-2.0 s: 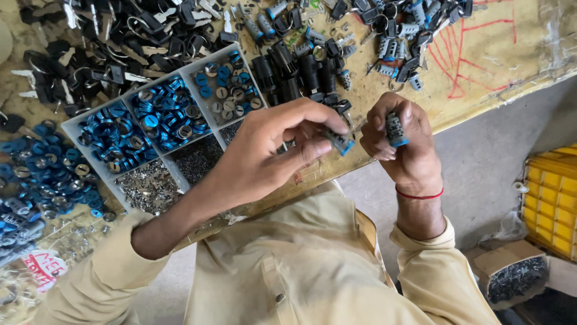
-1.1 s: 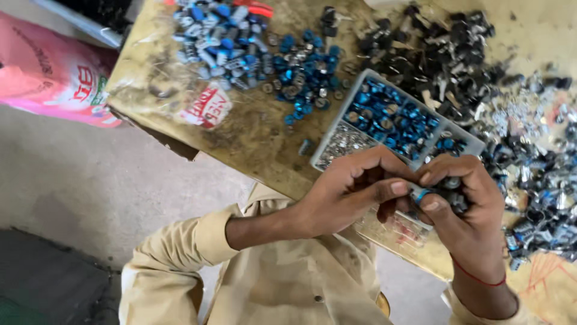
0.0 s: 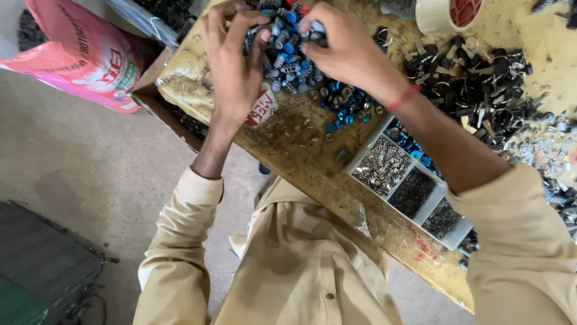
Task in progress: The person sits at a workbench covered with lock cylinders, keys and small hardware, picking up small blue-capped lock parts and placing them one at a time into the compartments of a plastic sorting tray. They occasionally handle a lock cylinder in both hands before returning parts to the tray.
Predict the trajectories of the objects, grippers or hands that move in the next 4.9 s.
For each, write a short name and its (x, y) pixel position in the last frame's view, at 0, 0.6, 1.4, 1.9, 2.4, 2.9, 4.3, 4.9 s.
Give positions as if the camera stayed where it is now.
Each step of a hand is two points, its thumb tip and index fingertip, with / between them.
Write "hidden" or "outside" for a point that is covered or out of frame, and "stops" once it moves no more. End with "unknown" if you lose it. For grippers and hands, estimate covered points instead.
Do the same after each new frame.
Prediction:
left hand: (265, 32)/(262, 19) (244, 65)/(248, 43) (381, 195)/(409, 177) (505, 205)/(519, 199) (516, 172)/(534, 174) unknown
right hand: (304, 43)/(308, 21) (442, 61)/(440, 49) outside outside (564, 286)/(576, 288) outside outside/(576, 239) (537, 227)/(535, 222)

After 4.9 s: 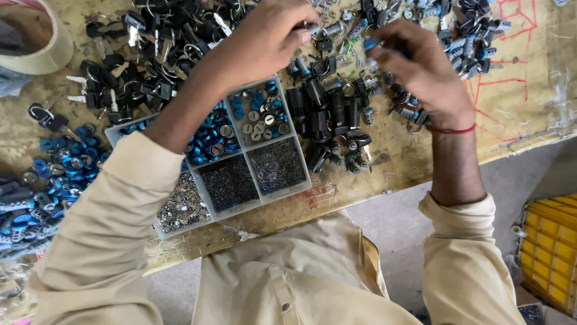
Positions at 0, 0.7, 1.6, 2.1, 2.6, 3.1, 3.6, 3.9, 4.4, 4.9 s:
blue-capped lock cylinder: (309, 29) (329, 60) (327, 88) (275, 66) hidden hidden hidden hidden hidden hidden
blue-capped lock cylinder: (371, 47) (383, 65) (359, 95) (388, 62) (343, 88) (322, 89) (312, 78) hidden hidden hidden
blue-capped lock cylinder: hidden hidden (403, 86) (411, 64) (401, 99) (396, 153) (386, 136) (381, 127) stops
left hand: (309, 41)/(312, 30) (327, 63)/(332, 55) (321, 91)/(326, 79) (293, 43)/(305, 42) (359, 102)/(346, 93) (340, 101)/(326, 90) (326, 84)/(322, 84) (299, 25)/(293, 48) (289, 59)/(294, 45) (321, 64)/(322, 46)
right hand: (374, 59)/(371, 54) (395, 60)/(378, 73) (357, 101)/(377, 80) (392, 74)/(399, 55) (379, 105)/(437, 45) (386, 149)/(513, 93) (384, 142)/(383, 113) (390, 123)/(389, 98) (304, 67)/(318, 60) (378, 46)/(372, 53)

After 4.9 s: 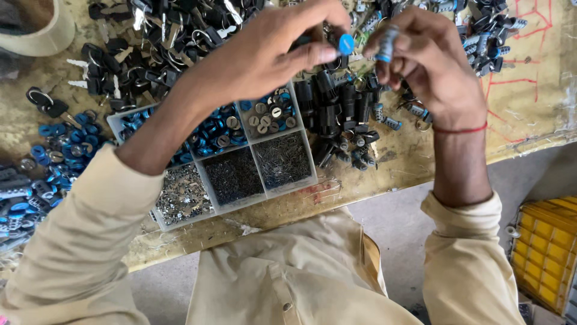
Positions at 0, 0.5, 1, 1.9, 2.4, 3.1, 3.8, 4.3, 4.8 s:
blue-capped lock cylinder: (345, 43) (367, 94) (362, 90) hidden hidden hidden hidden hidden hidden
blue-capped lock cylinder: (387, 43) (400, 87) (403, 86) (371, 71) (354, 63) hidden hidden hidden hidden
left hand: (334, 56)/(336, 38) (357, 97)/(370, 73) (350, 105)/(355, 82) (368, 62)/(380, 97) (357, 20)/(362, 68) (370, 47)/(373, 70) (362, 51)/(362, 70) (340, 27)/(347, 35) outside
right hand: (393, 40)/(386, 47) (420, 83)/(404, 70) (426, 72)/(406, 75) (375, 108)/(384, 99) (432, 12)/(435, 12) (450, 1)/(450, 14) outside/(484, 5) (459, 1)/(460, 16) outside

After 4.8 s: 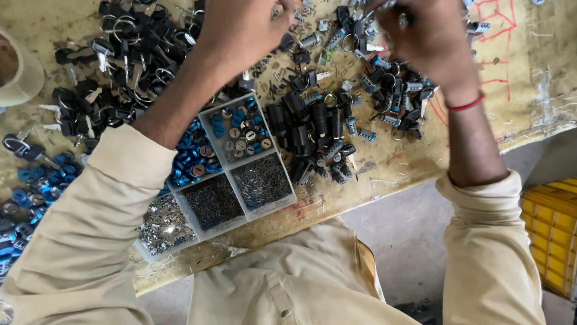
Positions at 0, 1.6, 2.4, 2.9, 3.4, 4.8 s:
black-headed key: hidden (315, 78) (366, 44) stops
left hand: (288, 8)/(290, 4) (287, 18)/(301, 27) (373, 41)/(377, 54) (354, 40)/(359, 50) (362, 35)/(369, 32) (348, 71)/(366, 43)

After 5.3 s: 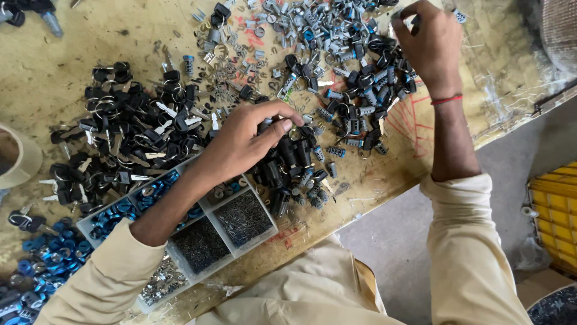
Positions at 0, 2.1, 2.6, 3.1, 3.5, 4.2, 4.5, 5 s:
handful of blue-capped lock cylinders: hidden hidden hidden (343, 64) (232, 121) (176, 237) (185, 274) (205, 248)
left hand: (288, 126)/(298, 124) (283, 129)/(292, 129) (275, 128)/(284, 126) (269, 115)/(284, 118) (219, 77)/(251, 95) (204, 213)/(212, 241) (199, 254)/(210, 265) (220, 233)/(221, 239)

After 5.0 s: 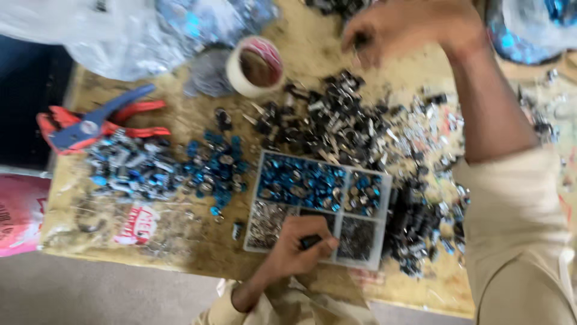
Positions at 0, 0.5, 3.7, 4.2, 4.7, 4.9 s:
handful of blue-capped lock cylinders: (309, 242) (319, 249) (297, 250) (307, 250) stops
grey metal lock cylinder: hidden hidden hidden (424, 103) (413, 106) (407, 106)
left hand: (334, 242)/(325, 245) (344, 252)/(335, 254) (325, 250)/(313, 255) (335, 250)/(321, 253) (336, 252)/(322, 254) (333, 248)/(318, 252)
right hand: (363, 60)/(344, 46) (357, 1)/outside unknown

